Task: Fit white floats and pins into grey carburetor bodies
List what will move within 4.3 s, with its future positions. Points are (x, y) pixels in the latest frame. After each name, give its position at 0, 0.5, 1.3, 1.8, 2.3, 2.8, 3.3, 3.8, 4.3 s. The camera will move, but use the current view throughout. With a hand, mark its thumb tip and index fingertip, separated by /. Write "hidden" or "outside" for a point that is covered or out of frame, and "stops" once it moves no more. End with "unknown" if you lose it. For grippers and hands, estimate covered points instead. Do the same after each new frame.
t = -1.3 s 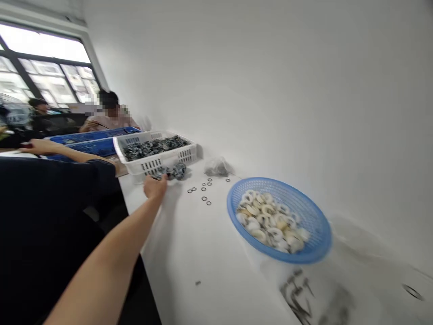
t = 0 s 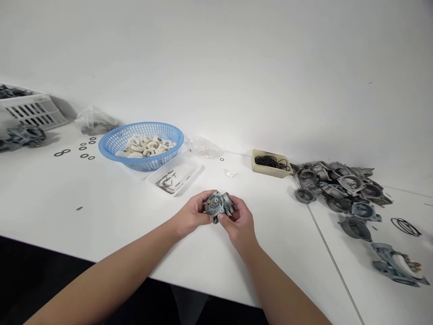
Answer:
grey carburetor body: (219, 205) (219, 204) (216, 205) (206, 208) (207, 223) (210, 215) (215, 211) (214, 206) (213, 208)
left hand: (216, 218)/(220, 193) (217, 214)/(214, 191) (208, 206)/(211, 189) (204, 199)/(211, 188) (206, 212)/(221, 198) (209, 195)/(216, 197) (205, 189)/(209, 201) (208, 194)/(208, 205) (206, 195)/(207, 202)
right hand: (220, 212)/(226, 197) (219, 213)/(224, 199) (214, 214)/(229, 197) (211, 218)/(220, 204) (206, 243)/(206, 206) (206, 228)/(215, 202) (208, 221)/(220, 200) (208, 215)/(219, 197) (210, 213)/(218, 197)

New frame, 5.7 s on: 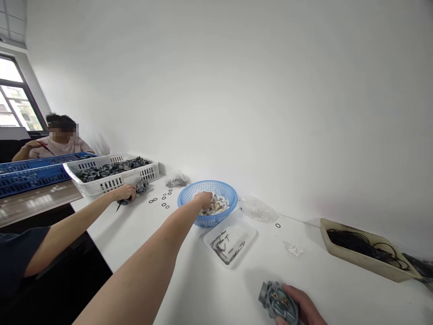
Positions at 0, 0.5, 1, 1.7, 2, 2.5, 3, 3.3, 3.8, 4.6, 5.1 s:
grey carburetor body: hidden hidden (280, 306) (286, 299) (286, 301) (288, 305) (281, 295) (280, 295) (282, 301) (287, 308) (289, 311)
white plastic float: hidden hidden (210, 188) (290, 287) (288, 292) (290, 300) (291, 300) (291, 300) (298, 295) (306, 293) (295, 298)
left hand: (216, 201)/(213, 199) (214, 201)/(211, 198) (214, 186)/(212, 185) (298, 311)/(289, 273) (295, 313)/(289, 273) (296, 318)/(294, 285) (293, 318)/(295, 288) (293, 313)/(288, 282) outside/(291, 275) outside/(289, 275) outside/(290, 275)

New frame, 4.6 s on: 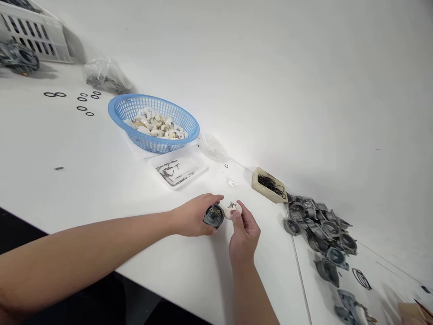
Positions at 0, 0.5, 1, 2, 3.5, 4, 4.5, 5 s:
white plastic float: (231, 208) (222, 211) (219, 212) stops
left hand: (215, 232)/(223, 198) (217, 232)/(224, 198) (215, 231)/(224, 197) (213, 231)/(224, 196) (211, 247)/(221, 196) (180, 166)/(185, 161) (176, 174)/(172, 169) (179, 171)/(178, 167)
right hand: (236, 211)/(236, 203) (227, 208)/(225, 205) (215, 216)/(222, 203) (214, 221)/(217, 207) (212, 222)/(215, 208) stops

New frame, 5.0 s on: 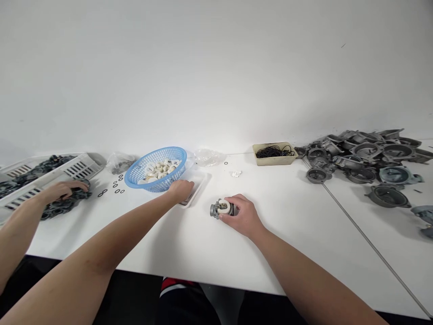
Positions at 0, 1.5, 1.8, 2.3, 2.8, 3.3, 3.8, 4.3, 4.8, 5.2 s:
left hand: (190, 192)/(189, 189) (209, 213)/(213, 214) (210, 214)/(214, 215) (210, 213)/(214, 215) (210, 213)/(214, 216) (212, 215)/(215, 218) (213, 215)/(217, 217) (216, 213)/(217, 214) (216, 212)/(215, 208) (217, 212)/(215, 202)

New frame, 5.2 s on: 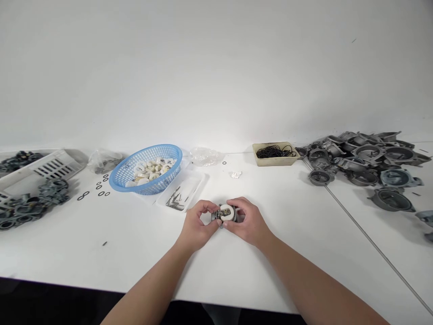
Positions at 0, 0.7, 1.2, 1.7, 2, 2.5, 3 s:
left hand: (218, 219)/(216, 208) (220, 221)/(219, 213) (221, 221)/(219, 212) (222, 222)/(218, 208) (222, 222)/(218, 207) (218, 223)/(216, 205) (209, 207)/(213, 205)
right hand: (225, 223)/(225, 206) (229, 223)/(227, 209) (228, 224)/(226, 209) (228, 225)/(226, 210) (229, 225)/(226, 207) (227, 232)/(225, 205) (229, 231)/(226, 203)

